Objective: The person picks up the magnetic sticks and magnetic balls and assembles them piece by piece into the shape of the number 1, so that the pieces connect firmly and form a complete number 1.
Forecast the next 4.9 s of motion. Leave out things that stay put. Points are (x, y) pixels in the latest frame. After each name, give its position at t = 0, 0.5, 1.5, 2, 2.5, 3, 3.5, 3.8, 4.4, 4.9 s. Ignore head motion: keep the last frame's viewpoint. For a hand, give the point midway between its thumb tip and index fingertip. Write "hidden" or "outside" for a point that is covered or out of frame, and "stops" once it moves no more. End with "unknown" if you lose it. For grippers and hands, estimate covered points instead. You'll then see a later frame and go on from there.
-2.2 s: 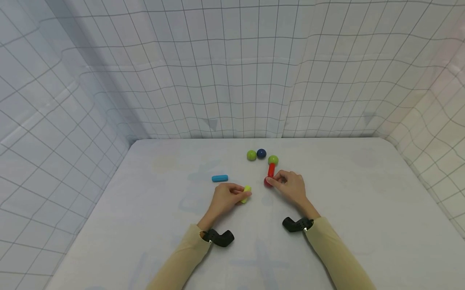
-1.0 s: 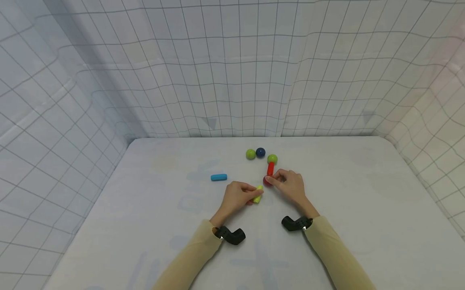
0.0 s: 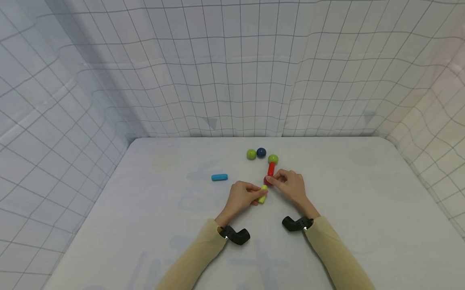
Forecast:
left hand: (257, 192) (259, 192) (261, 191) (261, 190) (261, 189) (262, 188) (261, 187) (261, 187) (254, 181) (243, 161)

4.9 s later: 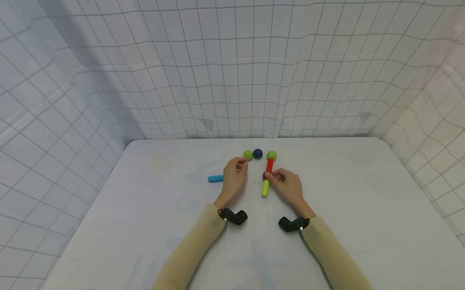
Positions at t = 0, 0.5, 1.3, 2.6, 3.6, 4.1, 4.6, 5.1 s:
green magnetic ball: (248, 155) (248, 155) (248, 155) (248, 165) (250, 171) (250, 176) (250, 182) (251, 187)
left hand: (240, 162) (238, 152) (243, 153) (243, 163) (244, 170) (244, 175) (245, 182) (246, 186)

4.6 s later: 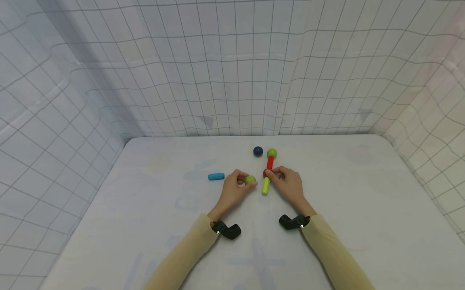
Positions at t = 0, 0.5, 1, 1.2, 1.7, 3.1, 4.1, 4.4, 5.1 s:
green magnetic ball: (250, 180) (251, 185) (252, 187) (253, 189) (253, 191) (255, 196) (260, 197) stops
left hand: (245, 180) (245, 184) (247, 187) (247, 188) (248, 192) (252, 196) (256, 198) stops

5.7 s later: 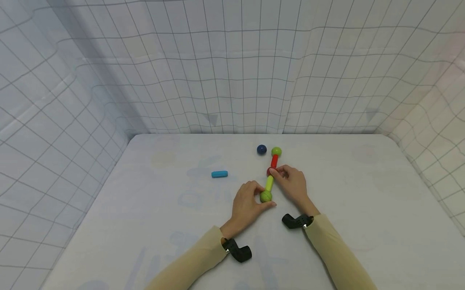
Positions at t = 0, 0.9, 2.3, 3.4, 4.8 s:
left hand: (262, 197) (262, 196) (262, 191) (263, 188) (262, 187)

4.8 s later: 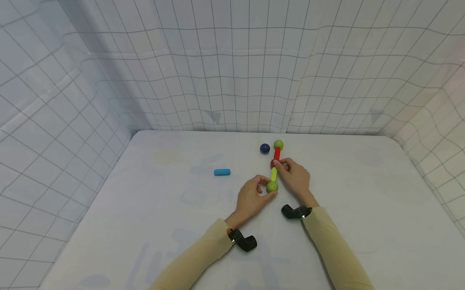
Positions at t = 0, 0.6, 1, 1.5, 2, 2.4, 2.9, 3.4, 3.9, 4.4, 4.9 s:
light blue magnetic stick: (222, 172) (222, 172) (222, 172) (223, 171) (224, 172) (224, 174) (224, 173) (223, 172) (221, 170) (223, 168) (234, 172)
left hand: (265, 187) (258, 182) (231, 170) (219, 169) (219, 170) (219, 173) (220, 172) (219, 171) (217, 168) (219, 167) (230, 171)

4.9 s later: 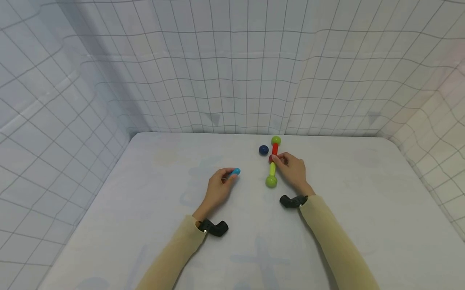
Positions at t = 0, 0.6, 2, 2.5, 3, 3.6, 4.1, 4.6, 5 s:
light blue magnetic stick: (233, 173) (250, 183) (267, 195) (268, 195) stops
left hand: (229, 173) (245, 183) (261, 192) stops

